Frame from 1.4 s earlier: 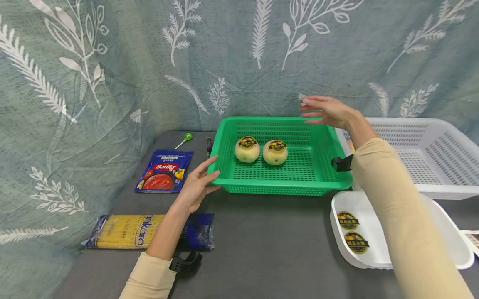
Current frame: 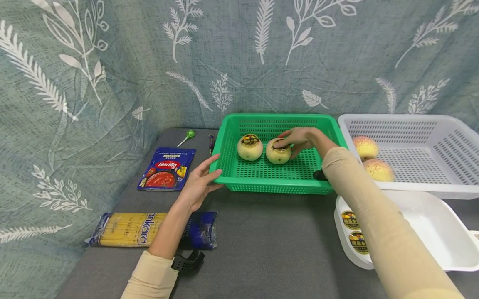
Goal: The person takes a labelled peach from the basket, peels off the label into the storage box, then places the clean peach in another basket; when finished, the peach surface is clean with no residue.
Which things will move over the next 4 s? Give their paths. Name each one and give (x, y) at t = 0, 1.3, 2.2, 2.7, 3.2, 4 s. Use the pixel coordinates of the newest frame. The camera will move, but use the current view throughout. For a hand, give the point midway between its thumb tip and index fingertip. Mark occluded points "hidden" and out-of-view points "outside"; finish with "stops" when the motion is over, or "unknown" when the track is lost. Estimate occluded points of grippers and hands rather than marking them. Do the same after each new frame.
yellow-pink peach: (278, 152) (297, 154) (291, 241) stops
round black and gold fruit label: (281, 147) (306, 149) (296, 238) stops
right hand: (266, 142) (284, 144) (275, 225) (277, 226) (278, 225) (283, 217)

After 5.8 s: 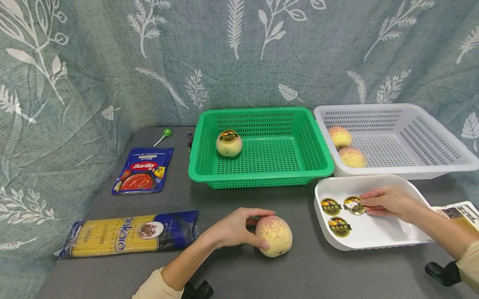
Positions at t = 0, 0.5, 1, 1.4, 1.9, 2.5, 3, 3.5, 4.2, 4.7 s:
yellow-pink peach: (274, 236) (274, 236) (274, 236) (274, 236) (273, 237) (273, 237) (273, 237) (277, 233) (367, 144) (376, 141)
left hand: (262, 226) (262, 226) (261, 226) (262, 226) (261, 225) (184, 154) (192, 160) (192, 160) unknown
right hand: (345, 201) (345, 201) (329, 186) (282, 210) (262, 223) unknown

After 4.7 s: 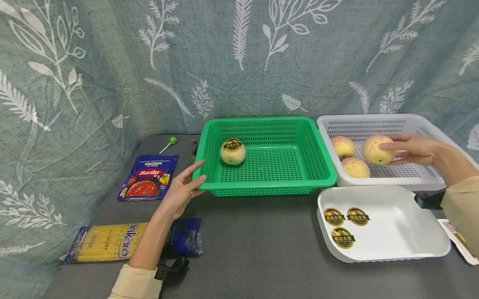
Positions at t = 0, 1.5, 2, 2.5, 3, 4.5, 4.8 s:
yellow-pink peach: (379, 150) (368, 151) stops
right hand: (368, 142) (361, 142) (373, 125) (327, 106) (266, 118) (221, 145) (222, 144)

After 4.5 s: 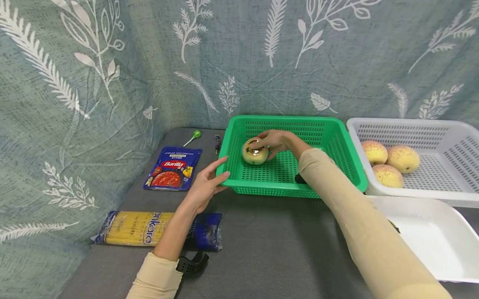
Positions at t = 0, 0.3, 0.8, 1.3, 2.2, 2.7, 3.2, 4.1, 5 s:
yellow-pink peach: (255, 152) (257, 151) (274, 139) (290, 196) (292, 243) stops
round black and gold fruit label: (254, 147) (256, 147) (277, 134) (298, 197) (295, 243) (295, 242) (295, 240) (296, 239) (322, 225)
left hand: (219, 164) (219, 164) (219, 164) (221, 163) (217, 161) (246, 181) (279, 230) stops
right hand: (245, 142) (245, 142) (263, 131) (277, 185) (278, 228) (279, 226) (280, 223) (290, 224) (317, 216)

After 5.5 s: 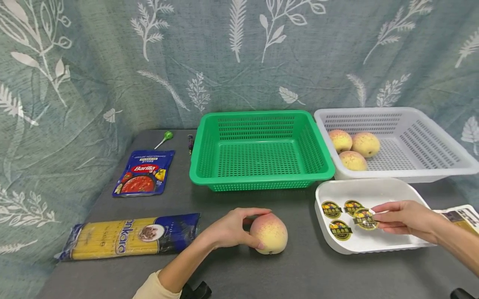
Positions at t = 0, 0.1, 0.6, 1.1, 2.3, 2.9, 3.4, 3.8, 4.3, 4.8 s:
yellow-pink peach: (269, 233) (269, 233) (268, 233) (269, 233) (269, 234) (268, 234) (269, 234) (278, 232) (288, 231) (344, 164)
round black and gold fruit label: (365, 219) (367, 224) (362, 227) (363, 228) stops
white plastic storage box: (378, 216) (378, 216) (378, 216) (378, 216) (365, 217) (366, 215) (366, 215) (376, 214) (386, 214) (385, 216)
left hand: (258, 225) (258, 225) (258, 225) (258, 224) (257, 225) (258, 225) (225, 182) (179, 157) (191, 161) (191, 161)
right hand: (357, 212) (359, 217) (354, 225) (355, 221) (289, 186) (256, 216) (258, 218) (266, 217) (277, 216) (337, 154)

